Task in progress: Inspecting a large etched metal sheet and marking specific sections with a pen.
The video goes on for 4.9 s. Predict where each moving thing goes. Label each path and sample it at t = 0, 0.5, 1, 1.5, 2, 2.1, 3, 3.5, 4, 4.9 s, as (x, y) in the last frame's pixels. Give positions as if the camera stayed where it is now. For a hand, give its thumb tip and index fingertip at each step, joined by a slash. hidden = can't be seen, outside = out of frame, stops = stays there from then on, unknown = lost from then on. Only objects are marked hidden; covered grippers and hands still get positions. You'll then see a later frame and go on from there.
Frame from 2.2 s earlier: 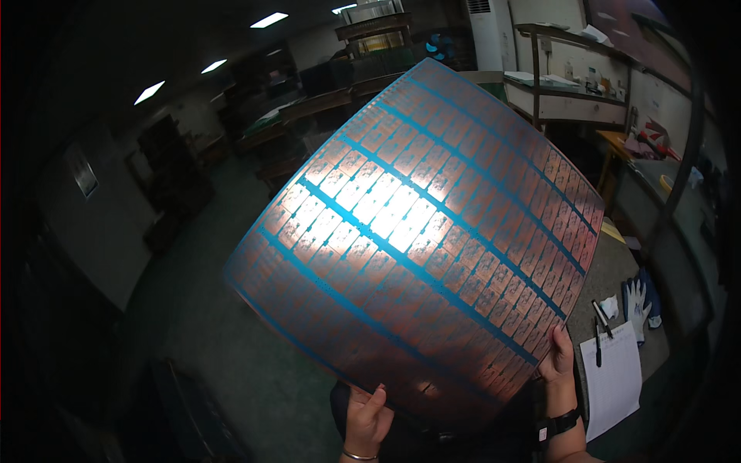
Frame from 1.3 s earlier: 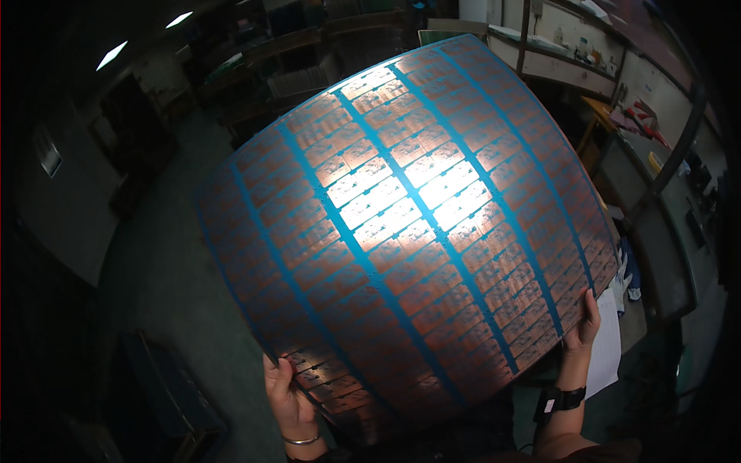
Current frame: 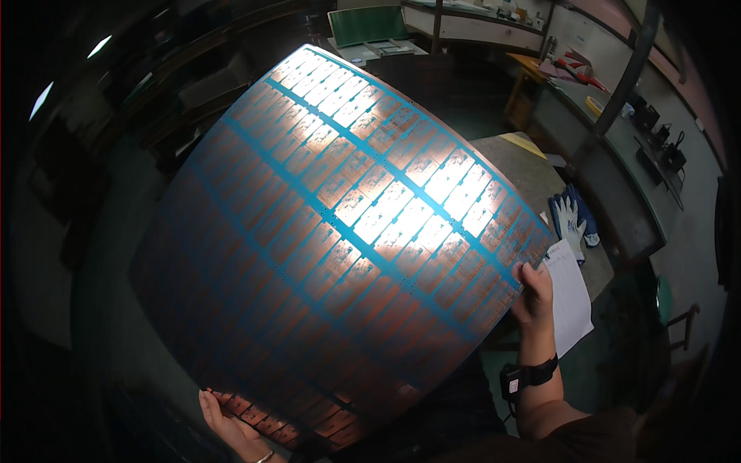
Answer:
large copper sheet with blue etched pattern: (330, 245) (330, 249) (337, 260) (329, 259) (324, 256) (327, 253) (328, 255) (371, 332) (382, 286) (342, 266)
left hand: (204, 393)/(203, 387) (209, 378)/(213, 376) (213, 373)/(224, 375) (197, 391)/(216, 397) (193, 399)/(207, 411) (194, 398)/(206, 411) (191, 398)/(208, 399) (176, 354)/(166, 345) (199, 353)/(210, 320) (231, 338)/(218, 308)
right hand: (530, 265)/(513, 242) (554, 249)/(514, 234) (549, 251)/(502, 237) (526, 262)/(493, 250) (487, 273)/(477, 274) (488, 277)/(480, 279) (499, 257)/(488, 249) (531, 174)/(521, 163) (547, 252)/(535, 245) (525, 240)/(511, 232)

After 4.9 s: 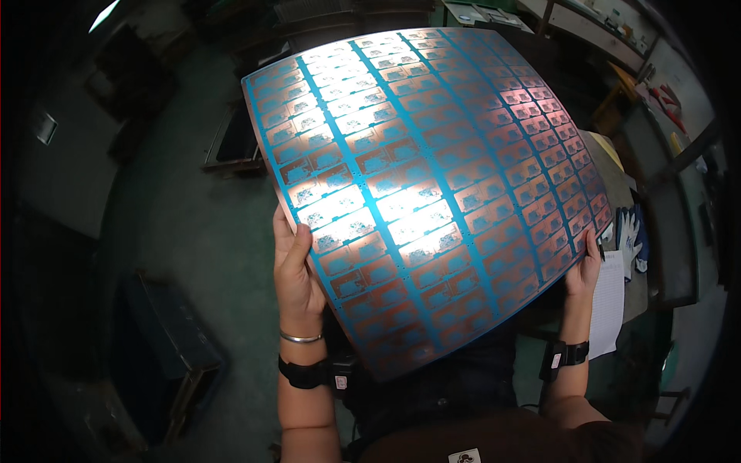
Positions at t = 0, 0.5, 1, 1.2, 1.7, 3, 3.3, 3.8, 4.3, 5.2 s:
large copper sheet with blue etched pattern: (434, 185) (436, 169) (424, 160) (424, 154) (420, 146) (408, 137) (403, 127) (401, 122) (456, 102) (425, 131)
left hand: (303, 221)/(295, 190) (309, 235)/(295, 199) (321, 264)/(302, 222) (325, 270)/(307, 228) (321, 281)/(295, 243) (291, 299)/(266, 258) (283, 291)/(253, 260) (264, 286)/(238, 263) (309, 241)/(303, 229) (370, 227)/(349, 211)
right hand: (593, 231)/(582, 218) (585, 234)/(575, 223) (583, 238)/(572, 228) (581, 239)/(569, 228) (579, 237)/(564, 223) (581, 240)/(564, 225) (578, 237)/(562, 224) (562, 244)/(553, 230) (543, 282)/(537, 239) (476, 121)/(473, 104)

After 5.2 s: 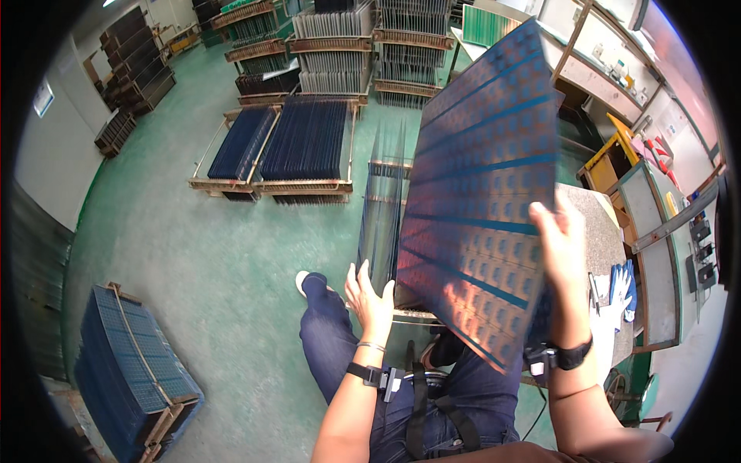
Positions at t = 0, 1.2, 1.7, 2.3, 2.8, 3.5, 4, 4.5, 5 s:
large copper sheet with blue etched pattern: (475, 203) (435, 208) (431, 209) (416, 205) hidden hidden hidden hidden hidden
large copper sheet with blue etched pattern: hidden hidden hidden hidden (493, 201) (528, 271) (517, 271) (535, 272) (543, 276)
right hand: (536, 207)/(532, 186) (453, 196)/(452, 183) (440, 192)/(445, 176) (391, 248)/(399, 240) (601, 220)/(603, 199) (628, 326)/(633, 303) (624, 296)/(603, 290) (627, 298)/(608, 296) (628, 300)/(605, 291)

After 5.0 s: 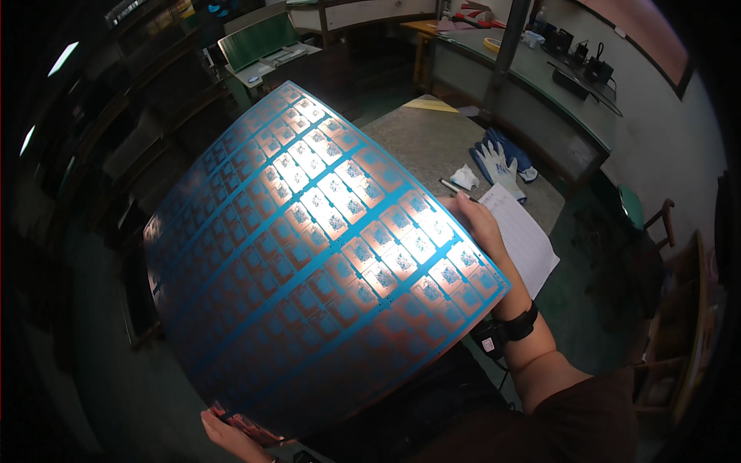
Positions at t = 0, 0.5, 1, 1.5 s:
large copper sheet with blue etched pattern: (315, 260) (293, 258) (255, 259) (205, 212)
left hand: (212, 410)/(226, 412) (207, 418)/(216, 413) (180, 415)/(193, 409) (247, 389)/(238, 370)
right hand: (460, 190)/(426, 204) (443, 221)/(420, 230) (416, 207)/(398, 206) (404, 225)/(387, 218)

